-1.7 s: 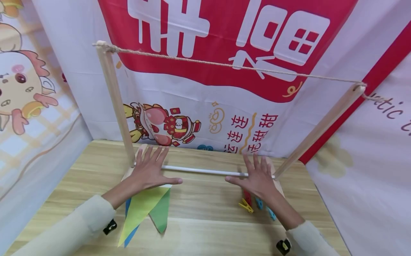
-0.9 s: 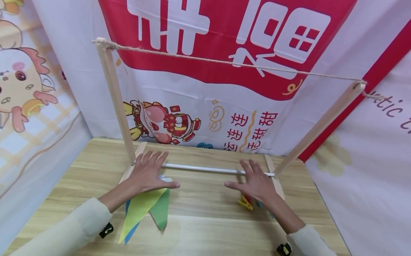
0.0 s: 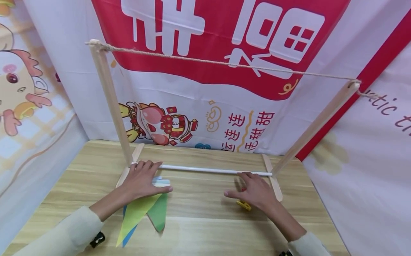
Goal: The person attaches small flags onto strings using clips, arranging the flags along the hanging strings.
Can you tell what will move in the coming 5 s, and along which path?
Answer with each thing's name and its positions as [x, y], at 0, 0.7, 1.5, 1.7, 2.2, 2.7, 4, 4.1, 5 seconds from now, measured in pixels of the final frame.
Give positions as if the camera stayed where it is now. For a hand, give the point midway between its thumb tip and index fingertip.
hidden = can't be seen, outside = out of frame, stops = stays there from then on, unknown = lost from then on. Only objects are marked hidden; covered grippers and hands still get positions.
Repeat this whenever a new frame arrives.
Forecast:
yellow triangular flag: [138, 209] [138, 209] [138, 209] [138, 209] [138, 207] [142, 205] [142, 200] [141, 199] [146, 191]
yellow clip: [244, 205] [244, 205] [242, 199] [241, 199] [240, 197] [238, 196] [236, 186] stops
left hand: [164, 175] [159, 179] [151, 184] [150, 184] [150, 184] [151, 182] [150, 179] [150, 179] [153, 170]
right hand: [229, 182] [229, 193] [236, 201] [237, 202] [235, 201] [233, 199] [227, 185] [227, 185] [228, 181]

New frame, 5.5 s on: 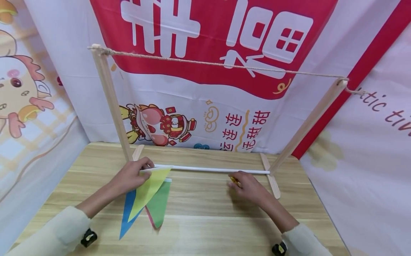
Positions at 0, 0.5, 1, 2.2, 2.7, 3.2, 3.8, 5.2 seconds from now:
yellow triangular flag: [149, 186] [152, 180] [154, 170] [154, 152] [156, 143] [156, 136] [154, 125] [149, 104]
yellow clip: [236, 181] [236, 179] [235, 172] [233, 156] [232, 150] [230, 144] [227, 133] [216, 114]
left hand: [150, 170] [154, 164] [153, 157] [149, 142] [152, 134] [151, 125] [149, 114] [141, 92]
right hand: [226, 180] [227, 177] [228, 172] [226, 158] [224, 151] [222, 145] [219, 136] [207, 118]

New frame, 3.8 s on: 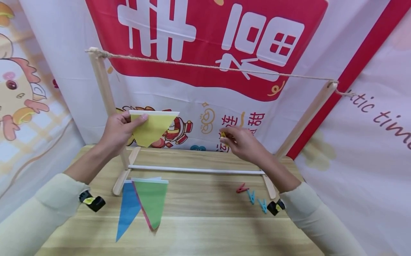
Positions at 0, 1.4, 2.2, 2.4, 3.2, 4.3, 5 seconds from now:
yellow triangular flag: [151, 127] [146, 106] [148, 101] [149, 99] [146, 87] [143, 83] [142, 83]
yellow clip: [223, 134] [212, 115] [210, 106] [208, 105] [197, 94] [175, 58] [167, 45]
left hand: [145, 116] [137, 94] [139, 85] [139, 82] [134, 68] [130, 60] [128, 58]
right hand: [216, 137] [203, 120] [201, 110] [200, 107] [187, 93] [166, 52] [161, 35]

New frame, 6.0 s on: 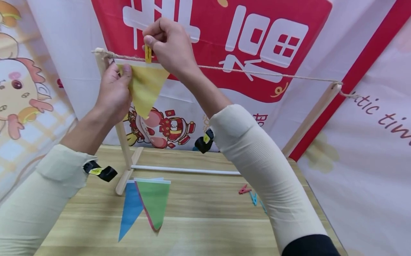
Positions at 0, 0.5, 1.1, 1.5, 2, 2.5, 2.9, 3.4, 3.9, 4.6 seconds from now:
left hand: [131, 58] [130, 58] [130, 57] [131, 58] [130, 58] [131, 61] [133, 66] [138, 73] [141, 80] [145, 93]
right hand: [143, 38] [139, 41] [138, 47] [138, 50] [140, 48] [156, 41] [165, 43] [175, 46] [174, 64] [191, 86]

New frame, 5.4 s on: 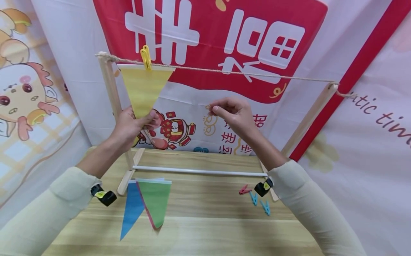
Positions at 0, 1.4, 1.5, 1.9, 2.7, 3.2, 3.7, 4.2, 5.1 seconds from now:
left hand: [152, 112] [153, 119] [153, 120] [152, 121] [153, 127] [153, 131] [152, 137] [152, 146] [153, 155]
right hand: [209, 106] [223, 124] [224, 126] [229, 131] [231, 142] [233, 147] [233, 153] [234, 159] [240, 172]

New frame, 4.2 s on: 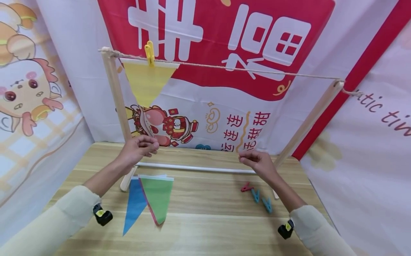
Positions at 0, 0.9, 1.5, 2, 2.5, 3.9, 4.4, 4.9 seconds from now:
green triangular flag: [157, 196] [157, 196] [157, 196] [157, 196] [159, 195] [160, 192] [159, 192] [164, 187]
red clip: [247, 188] [247, 188] [247, 188] [247, 188] [246, 187] [245, 185] [243, 181] [244, 175]
left hand: [155, 143] [156, 153] [156, 158] [156, 168] [154, 174] [155, 174] [154, 173] [155, 169]
right hand: [236, 157] [242, 170] [244, 177] [244, 181] [243, 182] [242, 184] [241, 180] [240, 175]

